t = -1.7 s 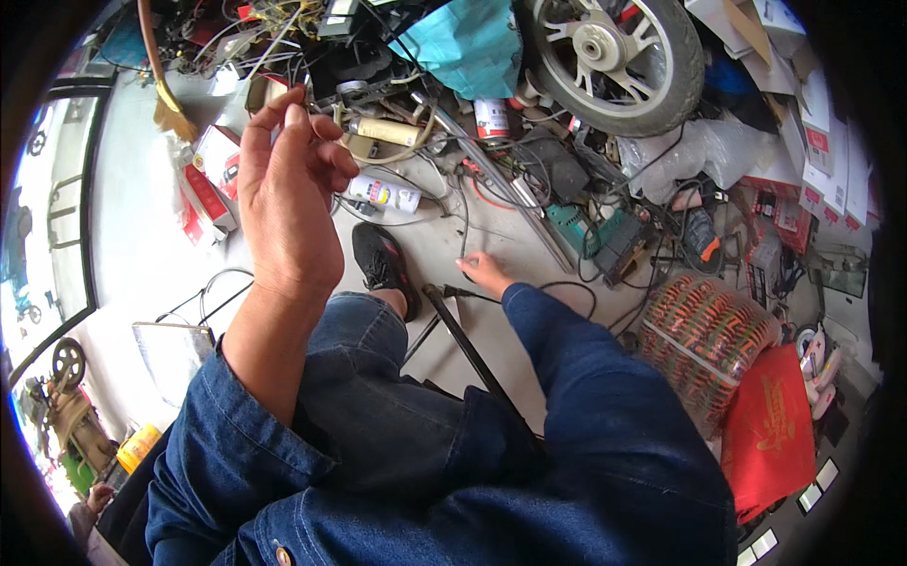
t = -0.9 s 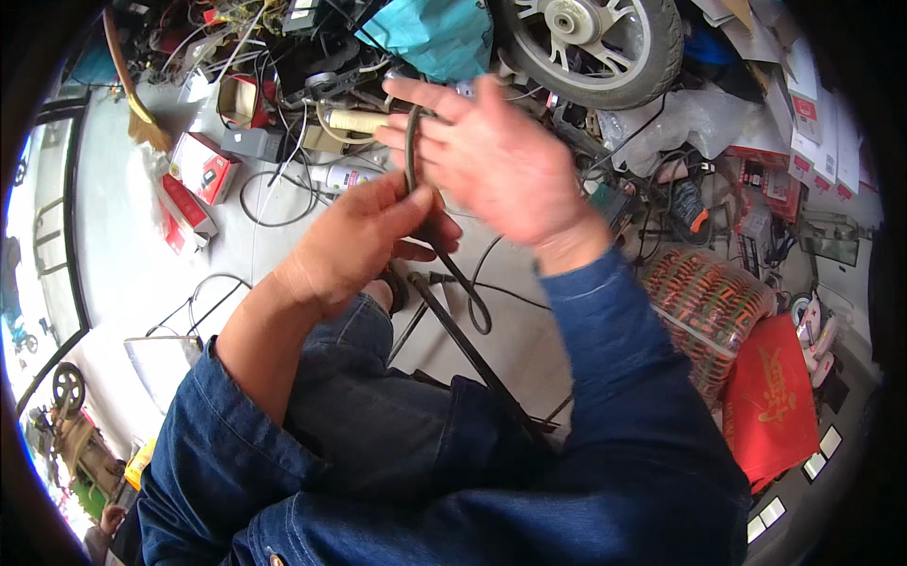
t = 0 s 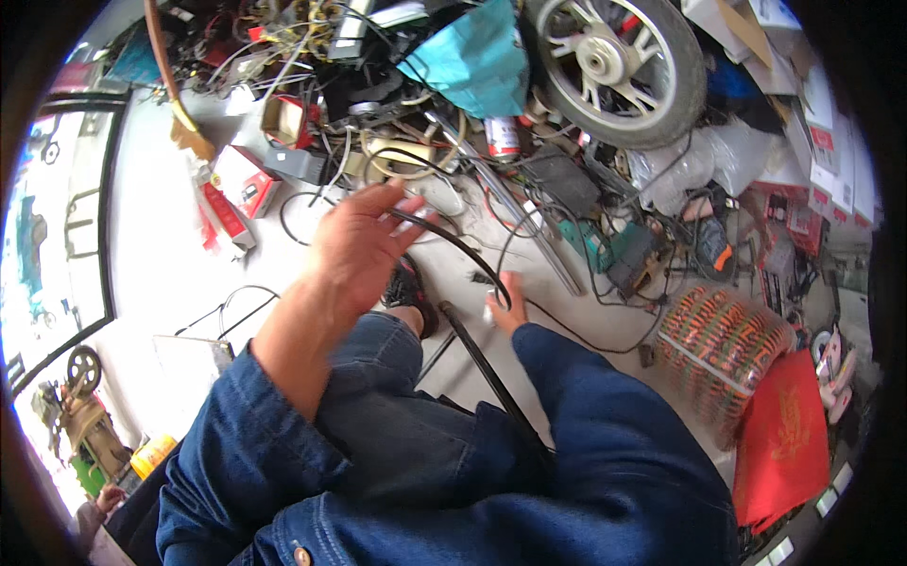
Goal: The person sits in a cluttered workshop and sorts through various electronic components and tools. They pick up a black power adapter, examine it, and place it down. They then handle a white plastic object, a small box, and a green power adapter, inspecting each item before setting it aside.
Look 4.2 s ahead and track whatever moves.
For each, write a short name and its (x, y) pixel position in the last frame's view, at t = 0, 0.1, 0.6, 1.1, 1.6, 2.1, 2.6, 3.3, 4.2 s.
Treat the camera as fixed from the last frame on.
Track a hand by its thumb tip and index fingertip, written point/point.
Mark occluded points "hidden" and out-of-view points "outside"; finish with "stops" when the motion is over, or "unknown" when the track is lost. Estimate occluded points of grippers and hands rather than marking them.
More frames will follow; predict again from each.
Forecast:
long black cable with small adapter: (446, 236) (448, 220) (470, 202) (482, 199) (490, 236) (427, 256) (473, 195) (470, 58) (508, 63)
small white card scrap: (490, 308) (494, 287) (418, 234) (305, 160) stops
left hand: (390, 176)/(399, 179) (402, 174)/(411, 176) (442, 177)/(435, 158) (381, 163)/(382, 149) (386, 176)/(397, 165) (383, 173)/(386, 155) (331, 130)/(381, 122) (368, 154)/(374, 148) (366, 159)/(373, 146)
right hand: (491, 294)/(500, 279) (511, 272)/(519, 264) (338, 195)/(331, 196) (593, 284)/(610, 276) (584, 236)/(592, 246) (422, 291)/(424, 236) (517, 190)/(504, 179) (527, 59)/(519, 72) (625, 260)/(624, 280)

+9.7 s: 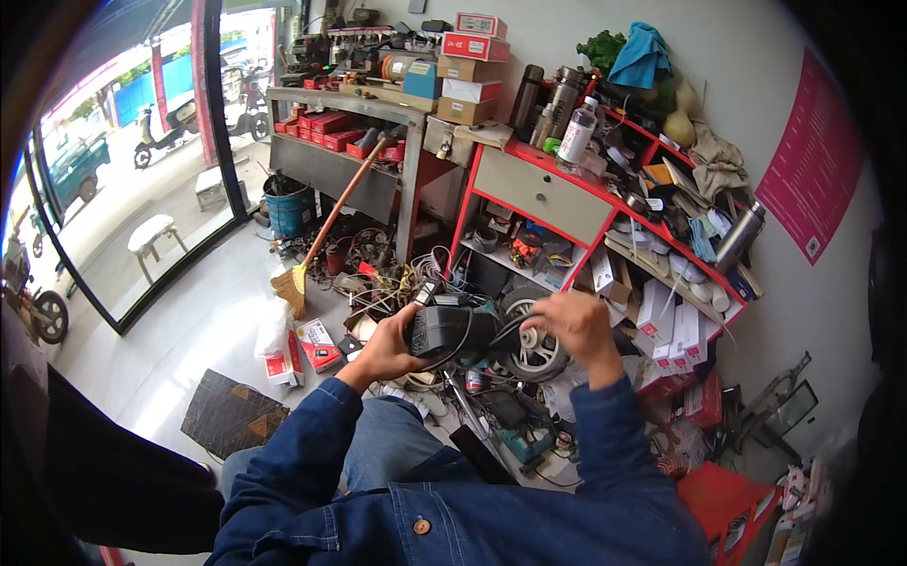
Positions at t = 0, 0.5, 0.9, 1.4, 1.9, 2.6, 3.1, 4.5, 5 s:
large black power adapter: (453, 333) (441, 287) (451, 329) (488, 341) (501, 343) (462, 328) (457, 287) stops
bubble wrap bundle: (561, 393) (561, 393) (561, 393) (561, 393) (561, 393) (561, 393) (561, 393) (588, 377) (590, 374)
left hand: (438, 366)/(434, 319) (421, 311)/(411, 291) (433, 356)/(424, 316) (456, 365)/(454, 334) (502, 370)/(479, 355) (473, 368)/(446, 363) (487, 362)/(497, 331) (492, 417)/(496, 414) (486, 427)/(485, 427)
right hand: (527, 330)/(539, 317) (449, 377)/(443, 362) (513, 326)/(516, 315) (505, 358)/(491, 351) (534, 353)/(506, 351) (475, 330)/(477, 327) (457, 310)/(471, 305) (561, 413)/(572, 420) (572, 398)/(572, 402)

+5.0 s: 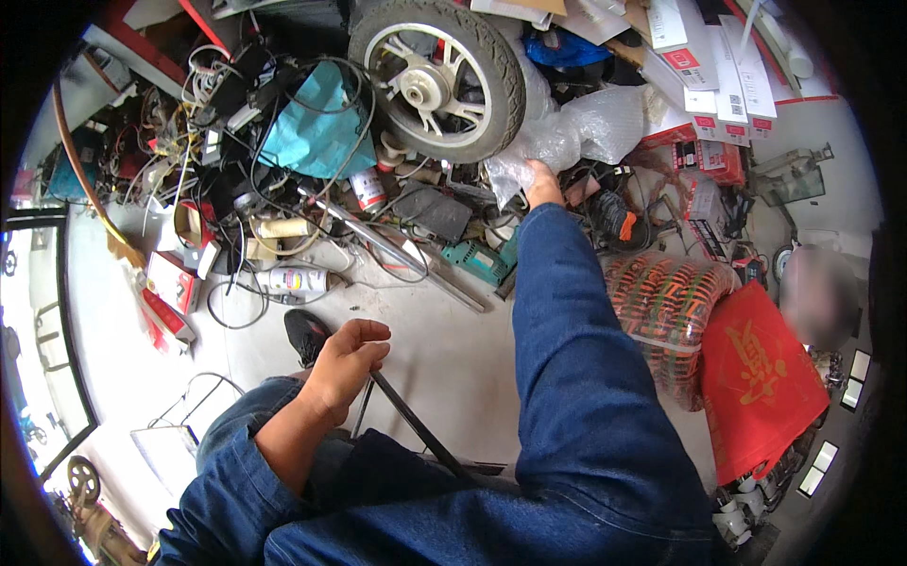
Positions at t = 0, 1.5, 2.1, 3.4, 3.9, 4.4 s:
bubble wrap bundle: (564, 141) (549, 66) (560, 102) (579, 114) (568, 101) (561, 105)
right hand: (530, 157)/(532, 161) (507, 100)/(501, 100) (570, 131)/(568, 147) (551, 158)/(560, 150) (556, 116)/(546, 130) (557, 115)/(544, 124)

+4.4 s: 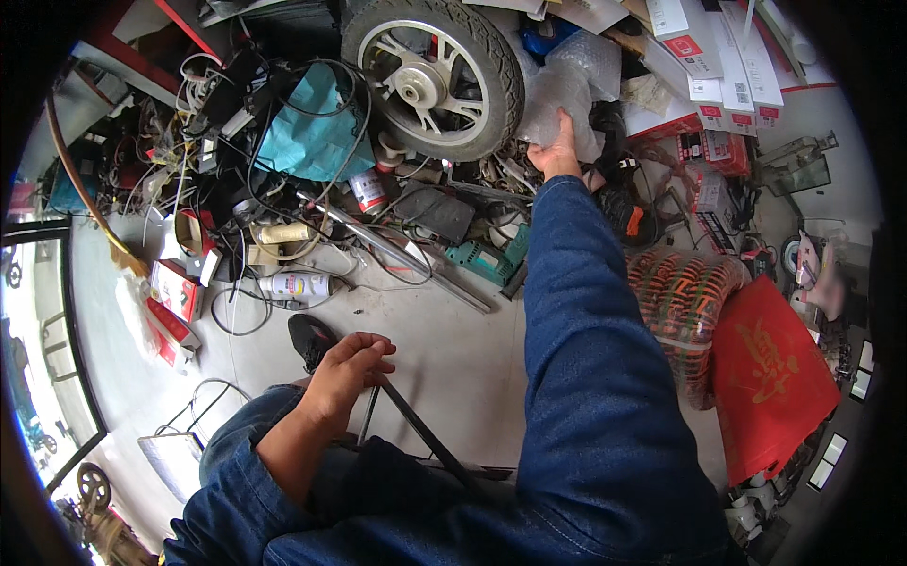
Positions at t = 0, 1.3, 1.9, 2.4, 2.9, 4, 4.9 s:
bubble wrap bundle: (564, 99) (541, 56) (555, 68) (552, 84) stops
small white cardboard box: (417, 255) (417, 255) (417, 255) (417, 255) (420, 254) (382, 311) (386, 309)
left hand: (380, 345)/(388, 345) (359, 327)/(384, 343) (361, 321)/(389, 339) (298, 305)/(318, 300) (272, 292)/(291, 286) (352, 323)/(350, 321) (359, 318)/(359, 313)
right hand: (562, 110)/(549, 120) (552, 65)/(546, 79) (572, 90)/(552, 89) (471, 285)/(470, 283) (431, 258)/(438, 256) (530, 269)/(529, 274) (530, 277)/(535, 283)

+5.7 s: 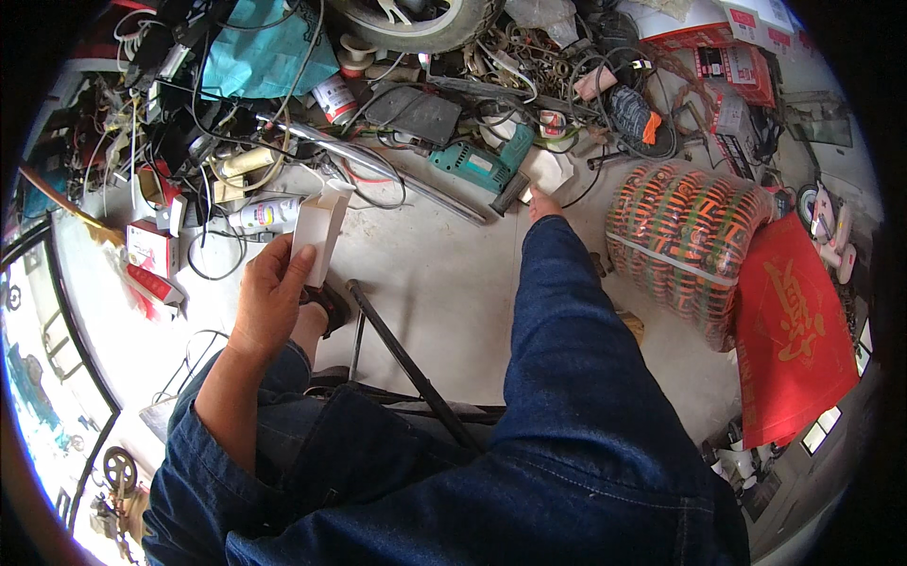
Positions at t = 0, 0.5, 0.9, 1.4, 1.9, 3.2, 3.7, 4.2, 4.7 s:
small white cardboard box: (319, 235) (223, 242) hidden hidden hidden hidden hidden hidden hidden
flattened white paper packaging: (547, 171) (576, 130) (42, 300) hidden hidden hidden hidden hidden (52, 242)
left hand: (303, 256)/(307, 252) (298, 238)/(310, 236) (269, 199)/(294, 198) (262, 185)/(280, 183) (233, 183)/(271, 186) (217, 201)/(259, 176) (230, 193)/(273, 178) (229, 195)/(252, 186) (225, 188)/(247, 188)
right hand: (520, 180)/(520, 187) (578, 159)/(591, 161) (349, 184)/(338, 173) (292, 197)/(298, 175) (275, 217)/(264, 184) (271, 218)/(276, 192) (293, 204)/(298, 179) (300, 190)/(291, 189) (321, 139)/(333, 96)

